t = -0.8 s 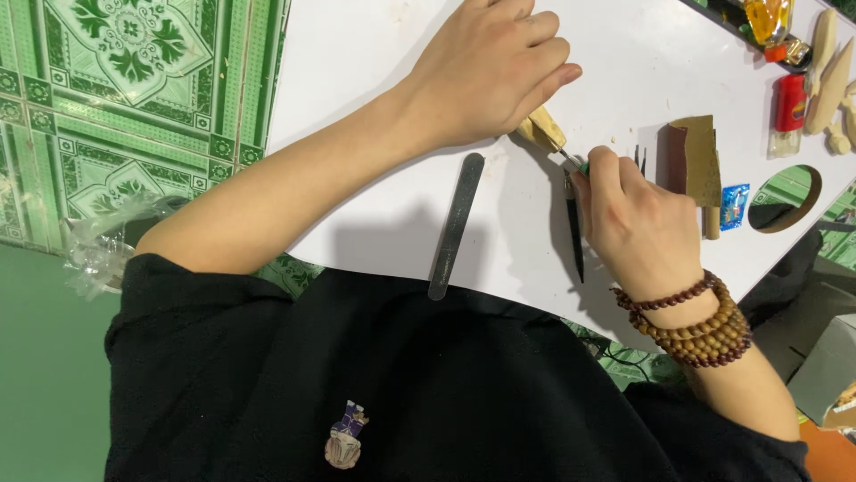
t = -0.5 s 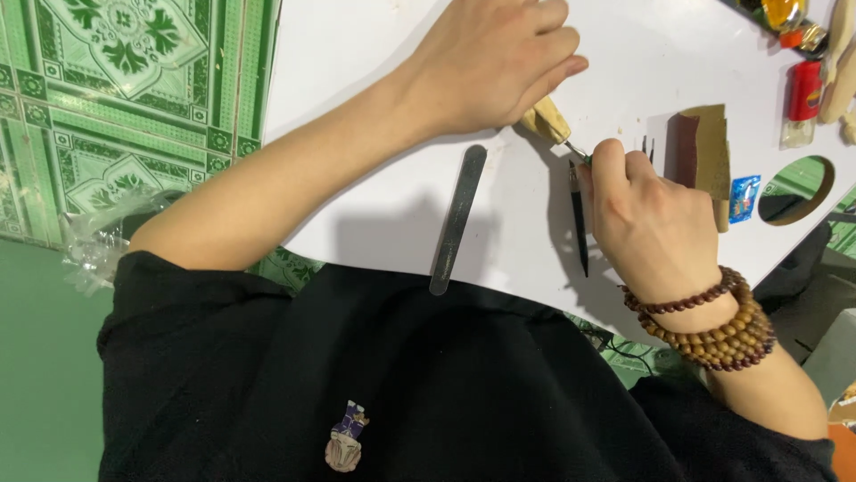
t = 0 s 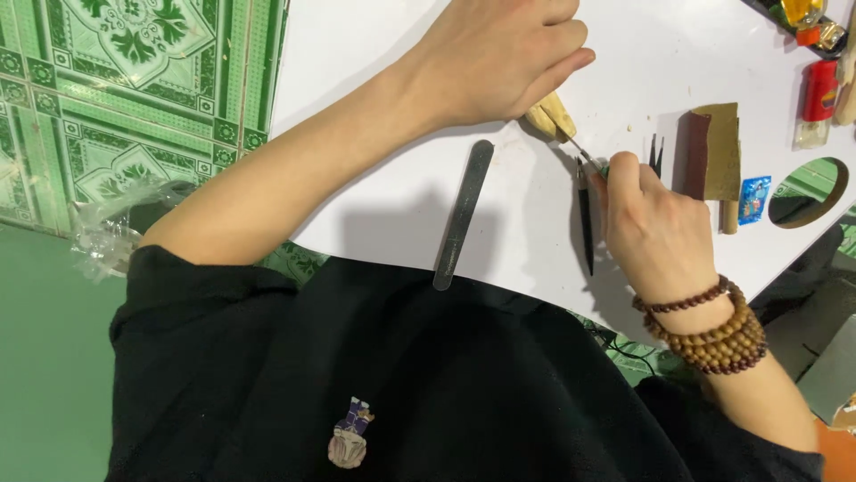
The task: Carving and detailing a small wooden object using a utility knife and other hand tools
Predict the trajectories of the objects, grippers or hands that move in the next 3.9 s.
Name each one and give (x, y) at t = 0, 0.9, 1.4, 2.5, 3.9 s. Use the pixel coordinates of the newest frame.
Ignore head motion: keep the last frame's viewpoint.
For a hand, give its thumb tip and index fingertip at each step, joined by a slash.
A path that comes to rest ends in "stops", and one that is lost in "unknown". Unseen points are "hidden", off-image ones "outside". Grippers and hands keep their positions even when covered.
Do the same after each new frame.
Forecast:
green-handled tool with thin metal tip: (601, 169) (592, 157) (582, 157) (584, 161) (586, 175)
left hand: (588, 53)/(534, 62) (594, 55)/(553, 56) (591, 61)/(550, 60) (586, 55)/(541, 60) (592, 61)/(538, 68)
right hand: (599, 174)/(630, 194) (604, 160)/(624, 180) (586, 155)/(611, 181) (590, 171)/(618, 186) (601, 181)/(615, 193)

